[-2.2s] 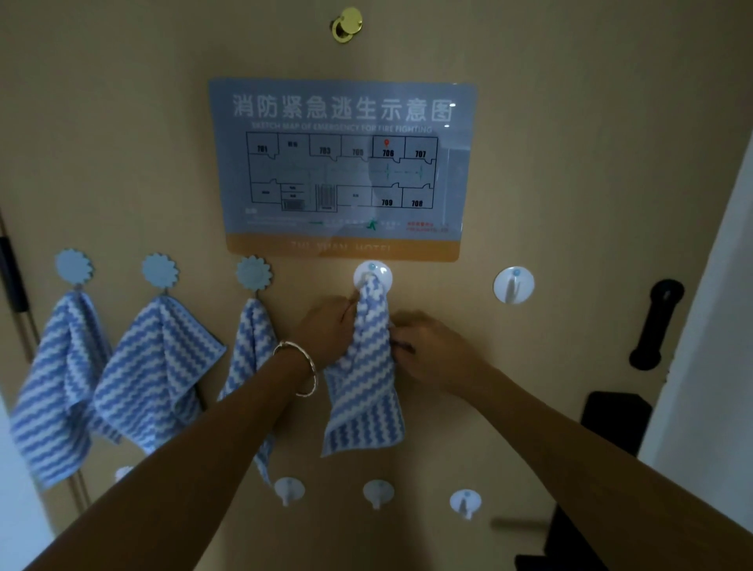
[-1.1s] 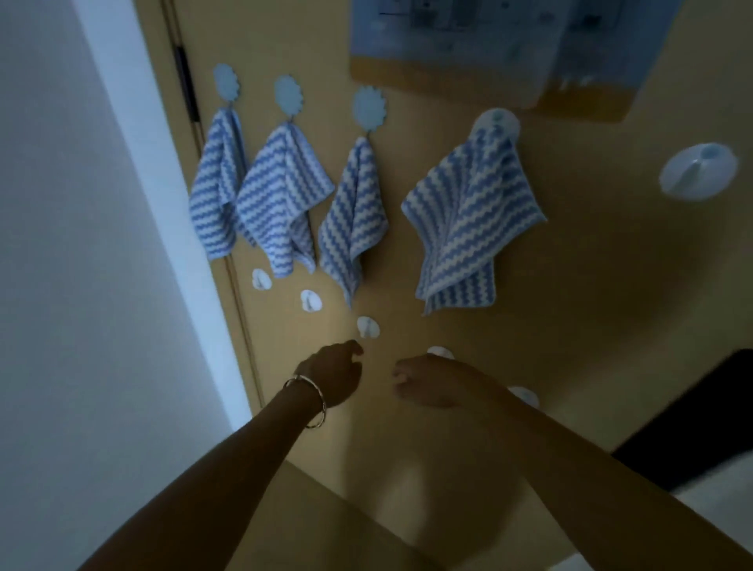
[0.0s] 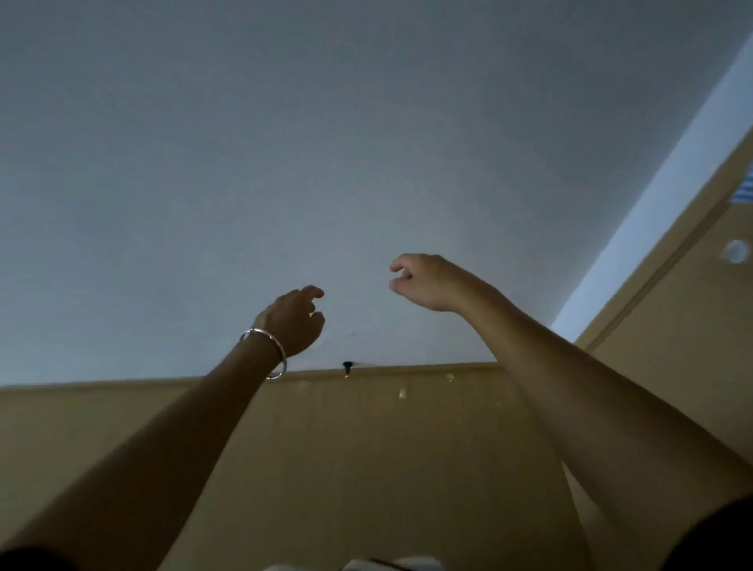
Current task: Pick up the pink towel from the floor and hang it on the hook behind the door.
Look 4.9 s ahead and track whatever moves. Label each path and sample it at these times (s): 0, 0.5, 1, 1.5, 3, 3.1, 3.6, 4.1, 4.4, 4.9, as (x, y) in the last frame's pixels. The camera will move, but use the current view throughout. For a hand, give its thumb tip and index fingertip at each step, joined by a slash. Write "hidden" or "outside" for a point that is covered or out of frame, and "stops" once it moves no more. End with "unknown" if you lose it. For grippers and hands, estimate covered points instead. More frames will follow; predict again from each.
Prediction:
left hand: (317, 309)/(322, 291) (89, 425)/(93, 409) (40, 411)/(38, 405) outside outside outside outside outside outside outside
right hand: (389, 280)/(390, 264) (98, 397)/(110, 381) (45, 380)/(50, 377) (2, 390)/(5, 399) outside outside outside outside outside outside

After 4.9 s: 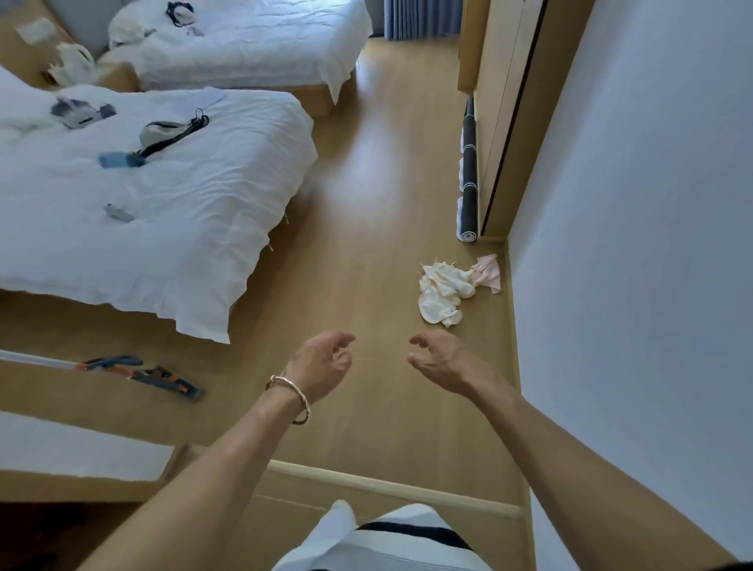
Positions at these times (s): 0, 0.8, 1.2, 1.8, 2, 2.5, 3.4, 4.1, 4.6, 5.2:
pink and white striped towel: (486, 273) (486, 273) (486, 273) (486, 273) (486, 273) (486, 273) (486, 273) (472, 230) (467, 91) (417, 17)
left hand: (349, 349)/(355, 335) (423, 235)/(430, 233) (430, 203)/(436, 201) (456, 157)/(457, 154) (457, 171)/(458, 169) (458, 216)/(456, 215) (465, 272)/(465, 269) (467, 226)/(472, 218) (457, 68)/(466, 61) outside
right hand: (410, 353)/(410, 339) (473, 232)/(475, 231) (470, 205)/(470, 207) (491, 170)/(486, 176) (495, 189)/(492, 196) (488, 227)/(488, 231) (477, 273)/(487, 283) (474, 220)/(476, 223) (472, 66)/(466, 66) outside

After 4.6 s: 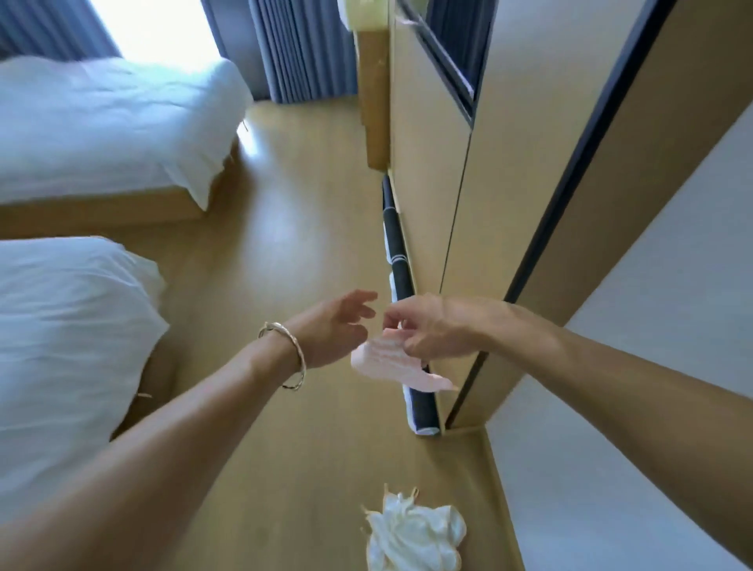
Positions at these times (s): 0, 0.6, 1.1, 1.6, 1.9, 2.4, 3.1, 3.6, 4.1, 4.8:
pink and white striped towel: (394, 361) outside hidden hidden hidden hidden hidden hidden hidden hidden

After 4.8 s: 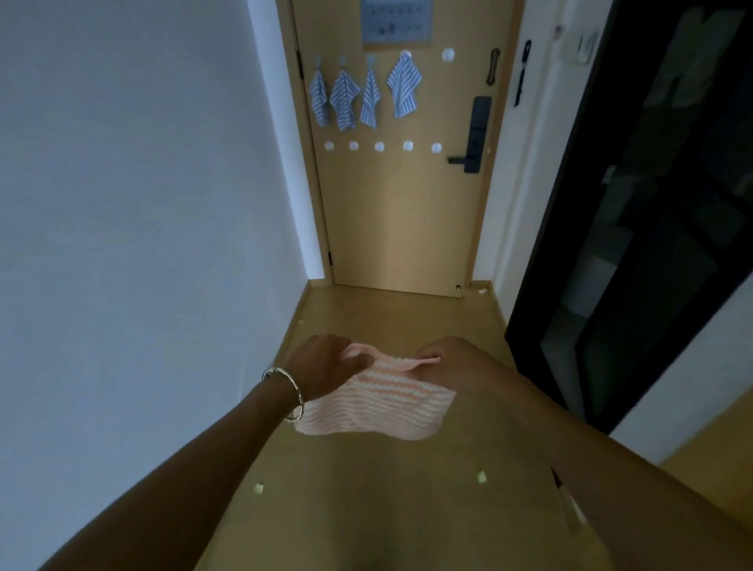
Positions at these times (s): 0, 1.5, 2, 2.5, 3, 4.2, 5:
pink and white striped towel: (376, 397) (424, 171) (430, 155) (442, 112) (448, 74) (444, 92) (448, 82)
left hand: (369, 352)/(349, 365) (414, 142)/(414, 145) (429, 119)/(429, 123) (435, 86)/(435, 90) (444, 51)/(443, 42) (446, 69)/(443, 68) (428, 137)/(429, 132)
right hand: (402, 371)/(416, 382) (432, 143)/(434, 154) (442, 128)/(442, 133) (449, 89)/(450, 96) (456, 52)/(454, 45) (450, 74)/(451, 60) (431, 140)/(428, 135)

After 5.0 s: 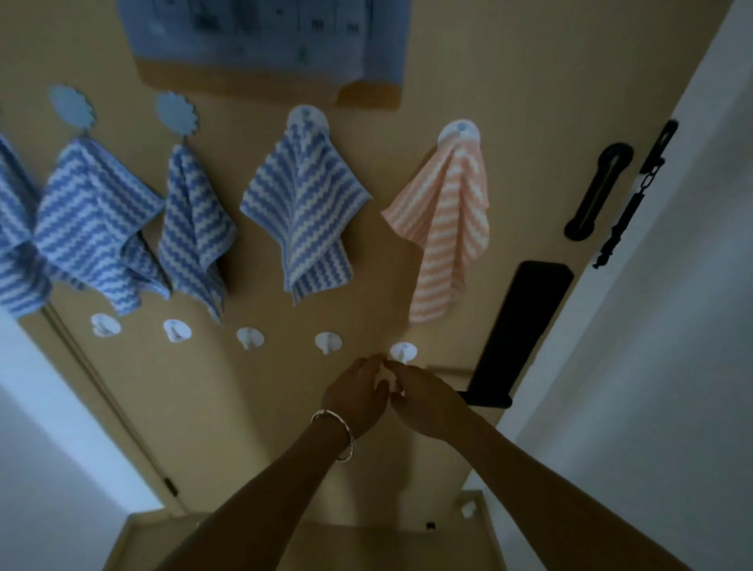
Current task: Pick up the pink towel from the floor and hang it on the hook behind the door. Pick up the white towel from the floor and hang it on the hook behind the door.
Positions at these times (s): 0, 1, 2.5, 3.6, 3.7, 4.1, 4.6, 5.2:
left hand: (383, 378)/(383, 349) (318, 544)/(301, 501) unknown
right hand: (391, 390)/(379, 358) (365, 499)/(338, 467) unknown

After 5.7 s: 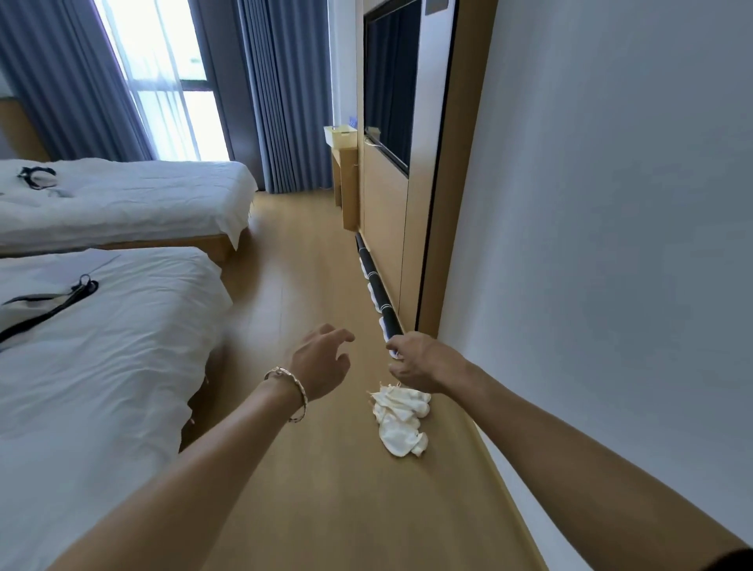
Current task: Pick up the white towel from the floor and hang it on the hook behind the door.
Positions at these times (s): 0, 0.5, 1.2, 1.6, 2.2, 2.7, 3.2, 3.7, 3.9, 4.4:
white towel with yellow trim: (401, 406) (401, 406) (401, 406) (401, 406) (401, 406) (396, 386) (414, 317) (439, 239) (459, 216) (499, 216)
left hand: (345, 351)/(354, 332) (365, 250)/(370, 241) (382, 300)/(386, 297) (387, 361)/(393, 360) (377, 401)/(381, 398) (383, 387)/(387, 376) (400, 318)/(399, 316) (447, 205)/(454, 187) (459, 179)/(461, 151) (491, 161)/(487, 168)
right hand: (391, 360)/(386, 342) (385, 261)/(380, 253) (410, 314)/(408, 317) (411, 386)/(410, 389) (392, 411)/(391, 411) (394, 382)/(393, 379) (423, 294)/(421, 295) (438, 201)/(440, 200) (458, 174)/(458, 174) (489, 178)/(495, 176)

